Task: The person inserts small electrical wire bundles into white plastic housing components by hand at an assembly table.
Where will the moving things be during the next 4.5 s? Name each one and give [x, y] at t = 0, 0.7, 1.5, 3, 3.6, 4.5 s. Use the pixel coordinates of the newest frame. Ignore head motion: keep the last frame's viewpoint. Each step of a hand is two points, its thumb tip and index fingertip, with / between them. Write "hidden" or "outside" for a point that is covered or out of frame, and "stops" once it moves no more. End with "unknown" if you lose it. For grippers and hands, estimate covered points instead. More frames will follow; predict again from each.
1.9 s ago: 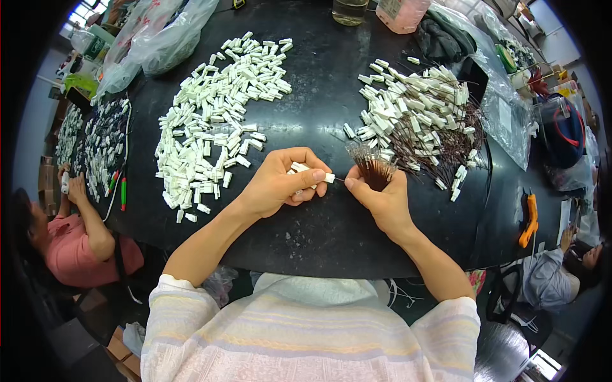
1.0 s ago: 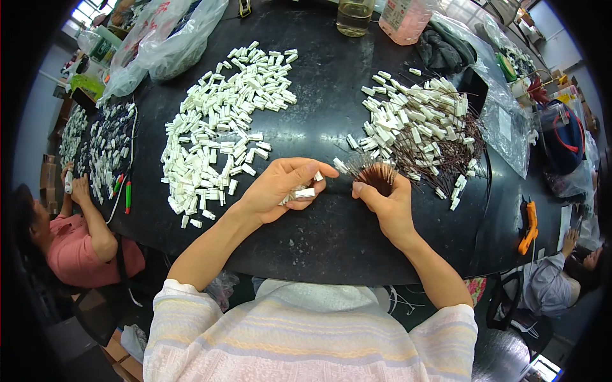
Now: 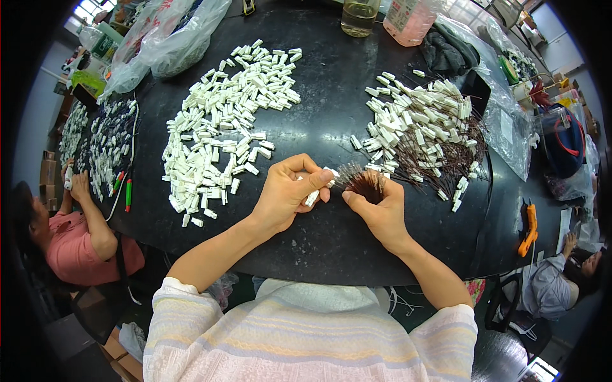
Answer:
bundle of brown wires: [365, 183] [386, 167] [376, 178] [383, 174] [375, 179] [372, 184]
handful of white plastic housings: [311, 194] [292, 189] [292, 196] [302, 187] [298, 194] [296, 185]
left hand: [327, 172]/[321, 179] [314, 170]/[328, 167] [320, 177]/[333, 172] [315, 161]/[328, 170] [320, 169]/[328, 172] [329, 183]/[332, 184]
right hand: [348, 193]/[350, 192] [371, 171]/[368, 175] [362, 187]/[363, 185] [366, 178]/[365, 180] [359, 187]/[358, 188] [357, 190]/[358, 190]

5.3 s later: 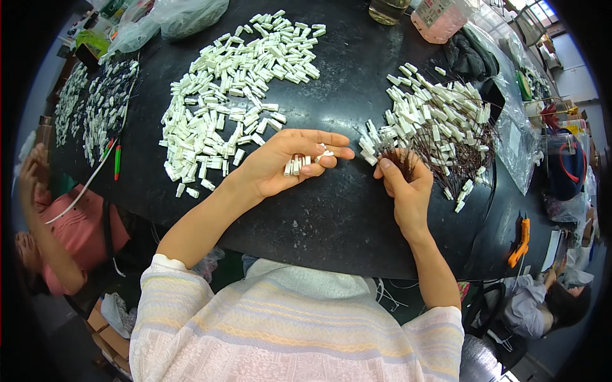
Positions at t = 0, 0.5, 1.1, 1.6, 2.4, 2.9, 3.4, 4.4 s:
bundle of brown wires: [400, 162] [392, 163] [390, 165] [385, 169] [393, 159] [388, 162] [383, 166] [393, 159]
handful of white plastic housings: [298, 164] [307, 159] [295, 174] [313, 154] [306, 159] [297, 168] [303, 150] [299, 156]
left hand: [326, 143]/[344, 142] [324, 130]/[347, 145] [331, 153]/[348, 144] [335, 162]/[342, 150] [325, 134]/[346, 137] [328, 138]/[335, 144] [334, 150]/[335, 147] [316, 131]/[335, 129]
right hand: [386, 160]/[382, 162] [377, 168]/[377, 168] [373, 172]/[375, 168] [369, 176]/[372, 171] [381, 165]/[379, 164] [378, 165]/[376, 165] [369, 171]/[376, 173] [382, 161]/[381, 161]

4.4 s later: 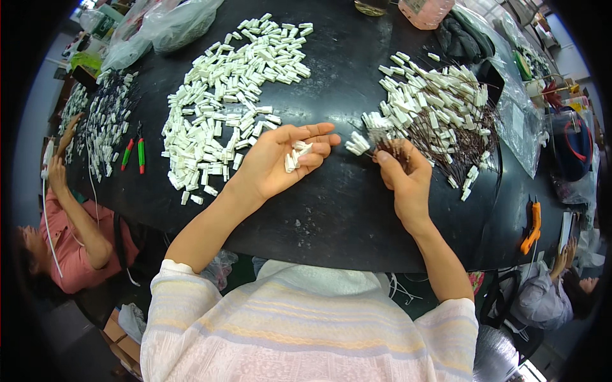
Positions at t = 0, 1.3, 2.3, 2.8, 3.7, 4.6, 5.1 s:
bundle of brown wires: [392, 151] [381, 161] [377, 165] [379, 157] [390, 151] [378, 165] [375, 166]
handful of white plastic housings: [296, 156] [296, 164] [311, 160] [307, 152] [304, 157] [303, 157] [309, 166]
left hand: [311, 130]/[330, 125] [324, 138]/[327, 143] [337, 161]/[333, 163] [331, 152]/[332, 155] [315, 134]/[334, 133] [333, 164]/[336, 156] [339, 174]/[340, 166]
right hand: [380, 154]/[380, 154] [366, 168]/[370, 165] [359, 171]/[360, 172] [363, 166]/[361, 164] [373, 157]/[372, 149] [358, 171]/[364, 170] [357, 171]/[363, 170]

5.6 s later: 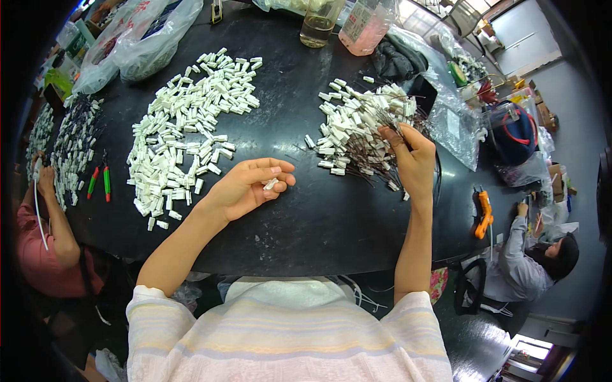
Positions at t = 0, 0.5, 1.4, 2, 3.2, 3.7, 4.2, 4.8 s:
bundle of brown wires: [402, 129] [410, 123] [334, 176] [330, 181] [328, 179] [333, 174] [339, 171] [331, 179]
handful of white plastic housings: [271, 183] [286, 174] [286, 179] [288, 180] [293, 189] [281, 187] [278, 170] [286, 177]
left hand: [278, 167]/[290, 168] [280, 171]/[296, 167] [284, 178]/[298, 177] [281, 174]/[288, 178] [291, 187]/[292, 188] [288, 178]/[298, 180] [273, 160]/[283, 170] [284, 181]/[284, 173]
right hand: [387, 132]/[392, 137] [400, 127]/[393, 132] [318, 185]/[321, 182] [314, 192]/[317, 189] [312, 188]/[315, 187] [319, 183]/[318, 179] [324, 176]/[324, 175] [312, 189]/[314, 185]

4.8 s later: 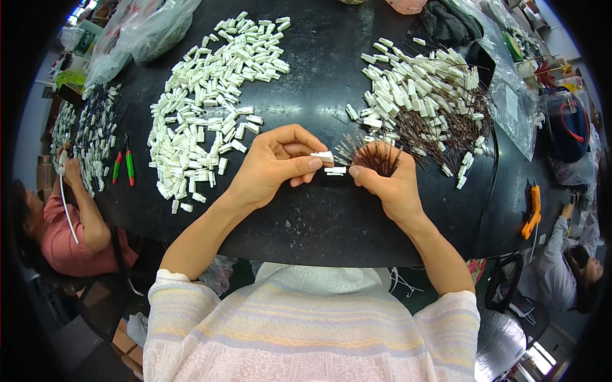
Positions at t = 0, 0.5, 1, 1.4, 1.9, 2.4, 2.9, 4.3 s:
bundle of brown wires: [376, 159] [373, 159] [374, 156] [386, 150] [370, 158] [367, 162] [376, 153] [371, 159]
handful of white plastic housings: [322, 157] [332, 169] hidden hidden hidden hidden hidden hidden
small white plastic housing: hidden hidden [251, 121] [257, 122] [319, 151] [335, 163] hidden hidden
left hand: [319, 161]/[320, 152] [319, 172]/[322, 166] [319, 166]/[326, 162] [252, 121]/[258, 113] [310, 157]/[313, 147] [320, 166]/[327, 159] [261, 121]/[254, 111] [325, 167]/[327, 155]
right hand: [353, 170]/[355, 165] [353, 170]/[354, 169] [358, 164]/[361, 162] [366, 154]/[369, 161] [353, 165]/[357, 162] [351, 168]/[354, 167] [361, 156]/[360, 159] [353, 166]/[355, 165]

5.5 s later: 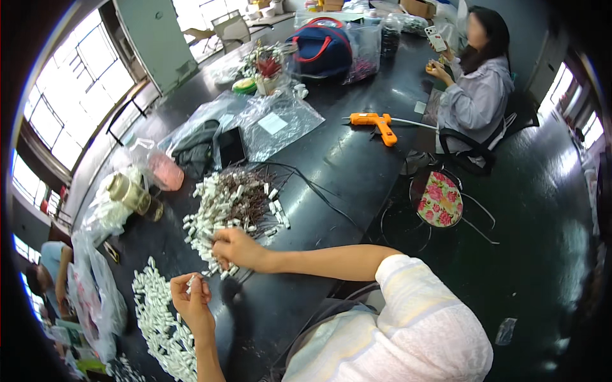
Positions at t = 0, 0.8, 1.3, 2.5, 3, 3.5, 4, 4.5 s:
bundle of brown wires: [214, 239] [202, 231] [210, 279] [217, 291] [211, 290] [204, 295] [202, 292] hidden
handful of white plastic housings: hidden hidden hidden [155, 283] [139, 288] [131, 312] [125, 307] [144, 317]
left hand: [198, 275]/[197, 277] [201, 249]/[220, 231] [198, 287]/[214, 265] [162, 282]/[152, 278] [140, 287]/[143, 289] [127, 306]/[125, 293] [119, 304]/[117, 295] [131, 305]/[135, 292]
right hand: [216, 247]/[215, 249] [196, 236]/[193, 242] [223, 278]/[221, 265] [211, 296]/[218, 304] [208, 297]/[215, 304] [207, 297]/[211, 304] [204, 297]/[210, 303] [213, 292]/[219, 292]

